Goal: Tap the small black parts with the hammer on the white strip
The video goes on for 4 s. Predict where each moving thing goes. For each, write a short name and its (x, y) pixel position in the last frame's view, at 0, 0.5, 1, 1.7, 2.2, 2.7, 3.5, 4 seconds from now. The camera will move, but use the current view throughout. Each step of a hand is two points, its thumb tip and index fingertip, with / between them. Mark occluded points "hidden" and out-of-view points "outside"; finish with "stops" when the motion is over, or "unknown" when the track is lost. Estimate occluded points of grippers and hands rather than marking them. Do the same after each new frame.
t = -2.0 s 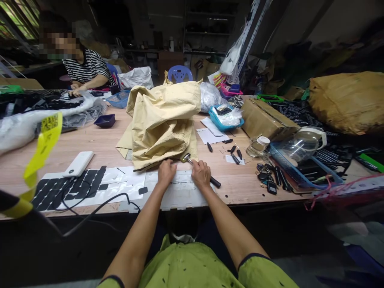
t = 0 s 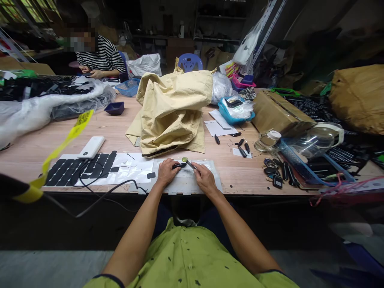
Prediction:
small hammer with black handle: (197, 170) (196, 172) (207, 165) (207, 163) (207, 164) (207, 164) (204, 164) (190, 174)
small black part: (179, 166) (179, 165) (178, 165) (194, 212) hidden hidden hidden hidden
left hand: (178, 167)/(180, 164) (178, 167)/(180, 165) (177, 166)/(179, 165) (193, 213)/(193, 214) (184, 167)/(183, 172) (163, 148)/(161, 149) (176, 168)/(177, 165) (176, 167)/(177, 165)
right hand: (196, 170)/(189, 162) (194, 172)/(187, 164) (202, 161)/(197, 155) (201, 158)/(197, 153) (200, 159)/(197, 154) (200, 159)/(197, 154) (201, 161)/(195, 155) (189, 172)/(182, 165)

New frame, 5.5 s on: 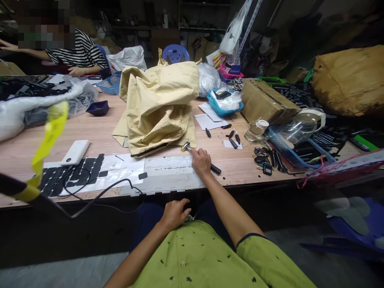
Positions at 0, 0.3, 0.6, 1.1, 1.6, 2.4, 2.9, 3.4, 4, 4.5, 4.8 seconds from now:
small hammer with black handle: (202, 158) (201, 159) (201, 158) (201, 159) (200, 158) (193, 164) (189, 167) (200, 158) stops
small black part: hidden hidden hidden hidden hidden (172, 163) (172, 163) (172, 163) (189, 196) hidden hidden
left hand: (189, 206)/(191, 201) (162, 153)/(165, 154) (145, 147)/(145, 146) (148, 150)/(148, 148) (151, 150)/(150, 148) (172, 165)/(173, 162) (172, 164)/(174, 162) (172, 164)/(174, 162) (187, 196)/(187, 191) (181, 171)/(181, 169) (165, 143)/(162, 145)
right hand: (194, 154)/(191, 149) (194, 154)/(191, 149) (194, 154)/(191, 149) (194, 154)/(191, 149) (193, 154)/(190, 150) (191, 162)/(184, 156) (187, 167)/(180, 161) (195, 155)/(189, 150) stops

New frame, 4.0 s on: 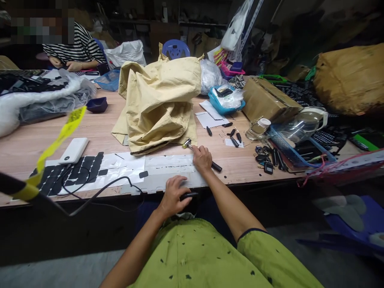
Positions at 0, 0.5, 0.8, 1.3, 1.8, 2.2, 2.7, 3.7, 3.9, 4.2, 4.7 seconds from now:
small hammer with black handle: (202, 156) (202, 156) (201, 156) (201, 156) (203, 157) (186, 168) (192, 167) (202, 154) stops
small black part: hidden hidden hidden (169, 160) (173, 161) (174, 161) (173, 161) (189, 207) hidden hidden hidden
left hand: (187, 195)/(188, 190) (182, 170)/(181, 168) (165, 142)/(161, 144) (167, 161)/(166, 159) (170, 164)/(171, 162) (170, 164)/(171, 161) (171, 164)/(171, 162) (184, 205)/(186, 210) (187, 208)/(188, 206) (188, 181)/(189, 183) (147, 140)/(146, 131)
right hand: (194, 151)/(192, 147) (194, 152)/(191, 147) (193, 152)/(191, 147) (194, 151)/(191, 147) (195, 152)/(190, 147) (183, 168)/(177, 163) (189, 164)/(182, 159) (195, 151)/(193, 146) stops

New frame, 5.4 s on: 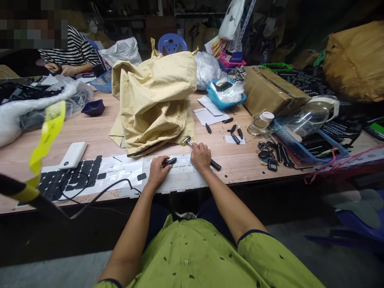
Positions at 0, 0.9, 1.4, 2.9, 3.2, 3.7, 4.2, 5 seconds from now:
small hammer with black handle: (202, 154) (186, 166) (189, 167) (202, 154) (202, 155) (201, 155) (202, 155) (185, 168)
left hand: (169, 164)/(169, 158) (170, 163)/(171, 161) (170, 162)/(172, 160) (166, 151)/(167, 151) (156, 133)/(155, 128) (164, 143)/(162, 141) (171, 165)/(172, 161) (171, 163)/(172, 162)
right hand: (194, 150)/(192, 145) (183, 166)/(176, 160) (188, 165)/(180, 159) (195, 150)/(193, 146) (195, 151)/(192, 146) (194, 151)/(191, 146) (194, 150)/(192, 145) (184, 168)/(177, 162)

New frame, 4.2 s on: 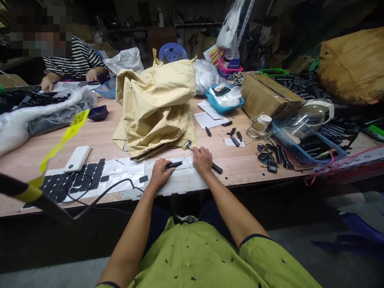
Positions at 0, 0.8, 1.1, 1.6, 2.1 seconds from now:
small hammer with black handle: (203, 158) (186, 171) (190, 170) (206, 156) (205, 154)
small black part: (174, 165) (174, 163) (174, 163) (175, 164) (196, 209)
left hand: (172, 168)/(173, 164) (172, 166)/(173, 165) (173, 166)/(174, 165) (173, 166)/(174, 165) (192, 210)/(192, 209)
right hand: (195, 153)/(192, 148) (185, 170)/(178, 165) (188, 170)/(182, 164) (199, 150)/(196, 146) (197, 151)/(195, 145)

